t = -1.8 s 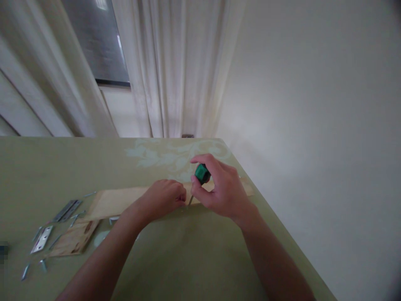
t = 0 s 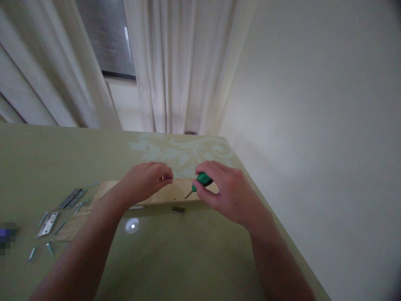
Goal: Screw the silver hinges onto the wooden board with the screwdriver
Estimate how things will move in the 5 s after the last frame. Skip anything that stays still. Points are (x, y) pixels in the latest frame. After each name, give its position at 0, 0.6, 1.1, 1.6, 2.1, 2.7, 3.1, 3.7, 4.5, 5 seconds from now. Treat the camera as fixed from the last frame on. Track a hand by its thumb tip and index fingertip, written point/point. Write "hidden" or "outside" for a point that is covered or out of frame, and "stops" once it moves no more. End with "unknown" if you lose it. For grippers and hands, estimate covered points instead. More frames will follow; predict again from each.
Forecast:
green-handled screwdriver: (200, 183) (223, 223) (190, 249) (182, 270) (198, 242) (204, 242) (219, 254) (215, 255) (219, 263) (213, 259)
small silver hinge: (179, 209) (179, 209) (179, 209) (175, 218) (172, 226) (175, 231) (175, 232) (174, 238) (176, 238) (118, 192)
left hand: (170, 180)/(168, 183) (69, 191)/(74, 190) (75, 200)/(77, 196) (169, 224)/(184, 214) (163, 226)/(174, 225) (174, 231)/(173, 231) (175, 232)/(173, 231) (173, 239)/(170, 237) (176, 238)/(171, 242) (118, 193)/(116, 189)
right hand: (196, 183)/(197, 181) (195, 219)/(221, 209) (194, 254)/(208, 242) (190, 282)/(184, 266) (205, 247)/(199, 239) (211, 232)/(204, 224) (209, 235)/(206, 229) (210, 229)/(201, 229) (204, 233)/(194, 241) (211, 228)/(203, 238)

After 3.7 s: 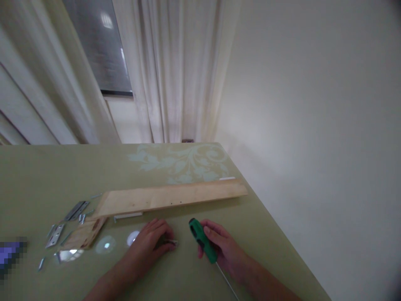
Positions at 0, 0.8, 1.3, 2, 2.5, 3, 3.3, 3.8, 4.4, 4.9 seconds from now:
green-handled screwdriver: (209, 251) (214, 259) (206, 256) (212, 252) (216, 246) (111, 191) (97, 198) (110, 198) stops
long wooden board: (175, 196) (175, 196) (175, 196) (175, 196) (186, 195) (181, 219) (184, 220) (173, 226) (178, 214) (146, 229)
small silver hinge: (173, 242) (175, 241) (119, 200) (82, 209) hidden hidden hidden hidden hidden hidden
left hand: (172, 243)/(169, 242) (174, 242)/(170, 246) (118, 201)/(117, 197) (80, 206)/(79, 207) (137, 214)/(147, 187) (144, 253)/(148, 219) (139, 261)/(143, 225) (133, 264)/(140, 226) (128, 260)/(135, 223) (73, 299)/(87, 250)
right hand: (203, 227)/(196, 230) (199, 233)/(191, 242) (205, 226)/(199, 238) (202, 249)/(198, 251) (193, 238)/(196, 233) (129, 184)/(130, 182) (109, 201)/(111, 190) (159, 189)/(158, 179) (235, 202)/(222, 180) (208, 197)/(197, 182)

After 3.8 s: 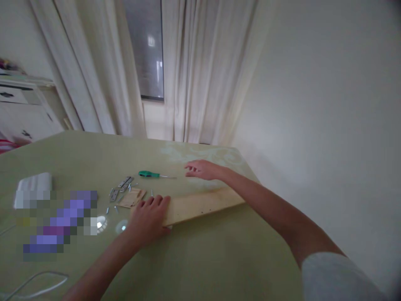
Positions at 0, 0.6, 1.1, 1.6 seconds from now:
long wooden board: (198, 205) (200, 200) (176, 204) (158, 183)
left hand: (164, 228)/(169, 203) (161, 224)/(166, 200) (122, 242)/(130, 213) (122, 216)/(120, 194)
right hand: (187, 176)/(185, 169) (250, 201)/(238, 180) (224, 192)/(215, 179) (196, 166)/(195, 161)

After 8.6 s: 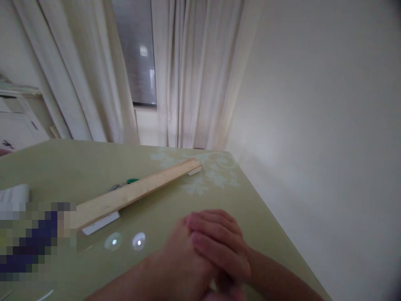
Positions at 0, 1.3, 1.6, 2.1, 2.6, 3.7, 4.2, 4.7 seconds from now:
long wooden board: (142, 188) (151, 187) (175, 202) (197, 195) (190, 196) stops
left hand: (227, 258)/(231, 245) (99, 228)/(107, 205) (112, 246)/(128, 213) (145, 213)/(162, 193) (151, 197)/(157, 178) unknown
right hand: (189, 258)/(180, 239) (191, 172)/(189, 166) (223, 200)/(216, 183) (246, 211)/(241, 191) (241, 214)/(233, 185) (182, 213)/(178, 180) (184, 211)/(180, 178) (179, 214)/(180, 179)

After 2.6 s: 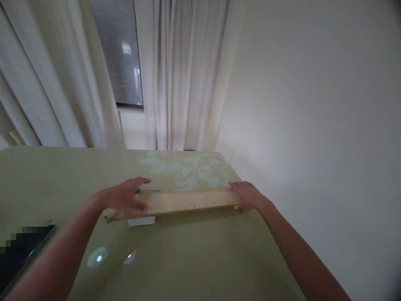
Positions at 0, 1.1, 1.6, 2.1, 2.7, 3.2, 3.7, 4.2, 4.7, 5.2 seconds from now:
small silver hinge: hidden hidden hidden hidden hidden hidden (192, 179) (200, 173) (195, 171) (199, 172)
right hand: (236, 213)/(227, 185) (179, 221)/(173, 186) (181, 219)/(175, 184) (175, 222)/(174, 184) (175, 217)/(172, 193) (188, 199)/(184, 177) (193, 189)/(189, 181) (200, 177)/(201, 173) (199, 176)/(195, 170) (200, 175)/(198, 168)

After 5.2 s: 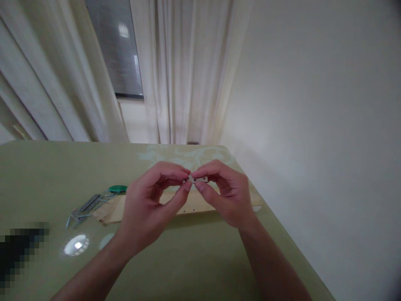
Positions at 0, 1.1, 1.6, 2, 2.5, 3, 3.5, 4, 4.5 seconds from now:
small silver hinge: (194, 180) (198, 176) (199, 180) (197, 183) (194, 183) (192, 183) (190, 183) (190, 186) (185, 190)
left hand: (189, 183)/(187, 178) (187, 186)/(191, 182) (190, 191)/(197, 183) (192, 191)/(197, 182) (186, 190)/(192, 183) (188, 191)/(195, 180) (190, 185)/(191, 182) (189, 186)/(190, 187) (187, 187)/(186, 189)
right hand: (195, 184)/(192, 175) (199, 183)/(196, 164) (202, 187)/(193, 173) (199, 191)/(193, 179) (196, 192)/(192, 180) (194, 191)/(190, 178) (195, 191)/(191, 176) (196, 194)/(193, 176) (195, 202)/(188, 183)

